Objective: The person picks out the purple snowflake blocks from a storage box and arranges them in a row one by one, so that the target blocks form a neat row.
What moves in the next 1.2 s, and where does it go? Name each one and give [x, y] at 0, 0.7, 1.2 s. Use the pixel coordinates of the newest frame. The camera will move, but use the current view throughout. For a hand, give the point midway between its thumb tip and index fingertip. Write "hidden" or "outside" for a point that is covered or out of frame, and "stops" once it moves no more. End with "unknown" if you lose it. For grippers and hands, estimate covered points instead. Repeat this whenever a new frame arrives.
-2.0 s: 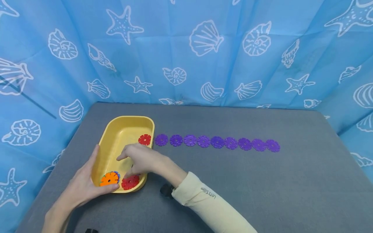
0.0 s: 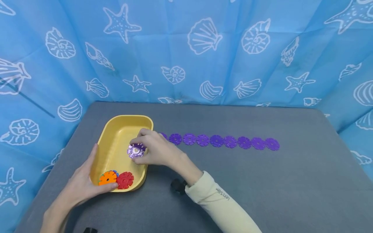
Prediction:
purple snowflake block: [136, 151] [224, 130] [281, 138]
right hand: [136, 152] [223, 131] [276, 137]

